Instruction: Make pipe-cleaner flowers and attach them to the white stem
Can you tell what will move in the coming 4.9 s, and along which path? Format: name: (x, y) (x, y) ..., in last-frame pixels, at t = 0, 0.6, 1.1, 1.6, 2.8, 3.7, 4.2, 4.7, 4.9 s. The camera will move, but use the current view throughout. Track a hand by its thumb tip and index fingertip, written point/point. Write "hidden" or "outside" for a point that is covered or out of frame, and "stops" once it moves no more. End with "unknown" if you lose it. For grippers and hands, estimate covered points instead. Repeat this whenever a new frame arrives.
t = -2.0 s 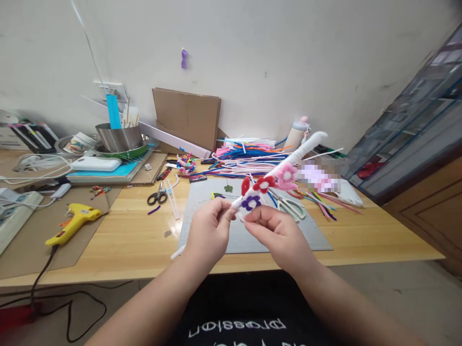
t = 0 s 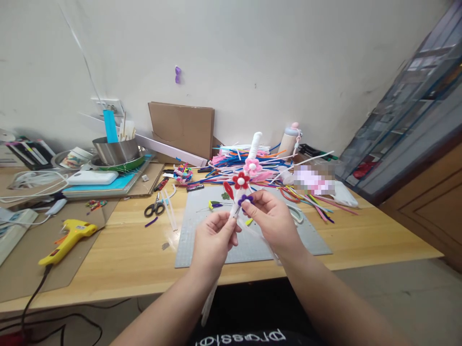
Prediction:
white stem with pipe-cleaner flowers: (236, 206) (233, 207) (234, 208) (234, 208) (223, 205) (236, 209) (233, 210) stops
left hand: (240, 217)/(237, 219) (240, 218)/(234, 220) (240, 219)/(235, 222) (238, 218)/(235, 223) (228, 215)/(226, 220) (241, 222)/(237, 226) (240, 221)/(236, 226) stops
right hand: (243, 203)/(246, 202) (235, 212)/(237, 202) (238, 208)/(236, 204) (239, 207)/(238, 209) (261, 205)/(250, 204) (244, 203)/(245, 203) (237, 218)/(237, 212) (238, 218)/(234, 219) (238, 227)/(237, 223)

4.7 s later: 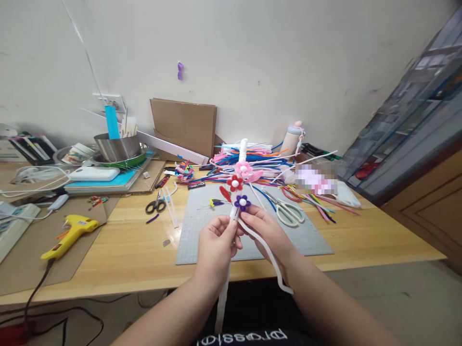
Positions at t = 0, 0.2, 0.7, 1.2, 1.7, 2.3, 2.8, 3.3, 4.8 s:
white stem with pipe-cleaner flowers: (235, 208) (233, 208) (223, 205) (227, 207) (234, 208) (239, 210) (239, 210) (239, 212) (233, 210)
left hand: (240, 219)/(237, 223) (238, 219)/(236, 224) (231, 210)/(228, 212) (232, 215)/(230, 216) (239, 219)/(235, 221) (246, 225)/(242, 221) (243, 216)/(243, 223) (244, 217)/(243, 224) (240, 216)/(237, 223)
right hand: (240, 216)/(235, 216) (239, 225)/(239, 220) (242, 234)/(245, 235) (245, 221)/(246, 231) (237, 199)/(238, 194) (242, 201)/(247, 197) (242, 202)/(247, 199) (242, 202)/(246, 199) (237, 226)/(241, 236)

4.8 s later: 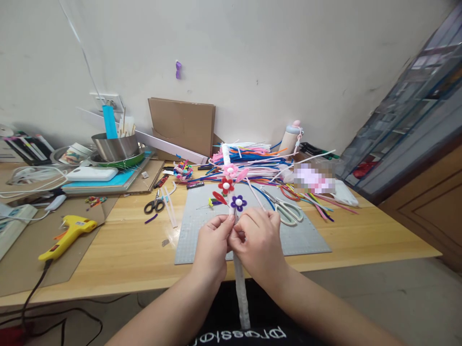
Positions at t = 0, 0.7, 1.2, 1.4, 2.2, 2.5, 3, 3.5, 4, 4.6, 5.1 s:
white stem with pipe-cleaner flowers: (232, 210) (233, 210) (230, 203) (228, 199) (221, 196) (221, 195) (231, 200) (237, 203) (242, 223) (254, 220) (240, 218)
left hand: (239, 215)/(236, 222) (239, 215)/(237, 223) (235, 203)/(234, 212) (233, 200)/(231, 207) (224, 199)/(222, 205) (224, 201)/(224, 205) (230, 210)/(228, 216) (235, 215)/(231, 218) (233, 228)/(245, 230) (245, 232)/(245, 237) (243, 228)/(243, 239)
right hand: (236, 225)/(240, 235) (237, 226)/(239, 238) (238, 195)/(238, 195) (232, 194)/(233, 195) (223, 204)/(224, 206) (228, 209)/(227, 211) (241, 204)/(240, 208) (247, 230)/(240, 231) (262, 249)/(252, 256) (257, 232)/(252, 230) (250, 233)/(242, 231)

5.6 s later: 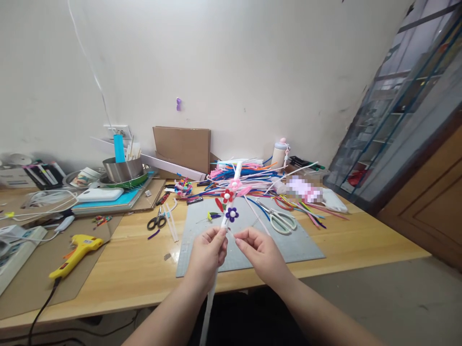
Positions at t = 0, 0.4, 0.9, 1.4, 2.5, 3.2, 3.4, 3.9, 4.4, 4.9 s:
left hand: (229, 227)/(227, 237) (231, 234)/(232, 243) (234, 233)/(231, 244) (232, 224)/(228, 235) (227, 234)/(224, 246) (224, 234)/(221, 245) (222, 235)/(219, 246) (226, 236)/(223, 248) stops
right hand: (236, 240)/(234, 243) (246, 220)/(246, 213) (235, 222)/(236, 222) (230, 212)/(233, 214) (233, 226)/(228, 223) (233, 228)/(230, 219) (235, 221)/(234, 215) (228, 221)/(231, 221) (226, 225)/(228, 223) (228, 221)/(230, 222)

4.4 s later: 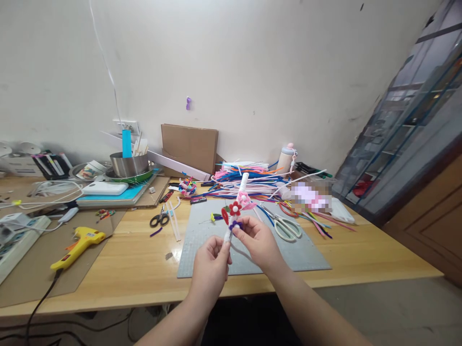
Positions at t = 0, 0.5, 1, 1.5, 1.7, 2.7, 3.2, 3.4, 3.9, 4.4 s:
white stem with pipe-cleaner flowers: (229, 231) (229, 231) (228, 231) (231, 232) (231, 232) (228, 229) (234, 243) (246, 264) (232, 226) (241, 266)
left hand: (232, 239)/(228, 251) (233, 239)/(229, 250) (232, 239)/(228, 250) (234, 241)/(230, 253) (234, 241)/(231, 253) (230, 239)/(227, 245) (225, 247)/(229, 255) (234, 263)/(237, 271) (228, 238)/(226, 247) (226, 265)/(235, 273)
right hand: (233, 228)/(234, 225) (236, 223)/(238, 224) (243, 220)/(237, 220) (235, 225)/(230, 226) (235, 226)/(230, 227) (244, 243)/(239, 245) (252, 251)/(251, 259) (247, 240)/(249, 246) (237, 247)/(234, 255) (245, 248)/(247, 259)

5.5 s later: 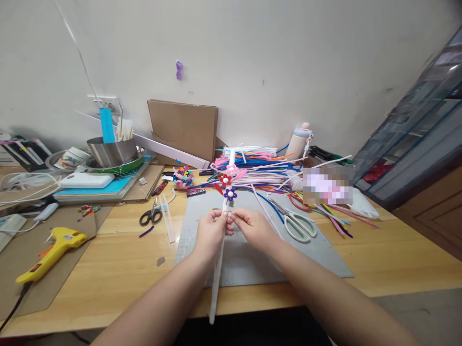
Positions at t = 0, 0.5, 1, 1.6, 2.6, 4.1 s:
white stem with pipe-cleaner flowers: (226, 205) (233, 210) (247, 249) (232, 214) (235, 215) (209, 205)
left hand: (232, 211)/(230, 216) (235, 218)/(232, 224) (240, 254)/(244, 260) (234, 228)/(231, 231) (239, 227)/(235, 231) (217, 213)/(214, 215)
right hand: (233, 218)/(232, 227) (246, 225)/(246, 229) (267, 260)/(266, 269) (237, 235)/(238, 244) (239, 207)/(241, 207) (223, 215)/(223, 216)

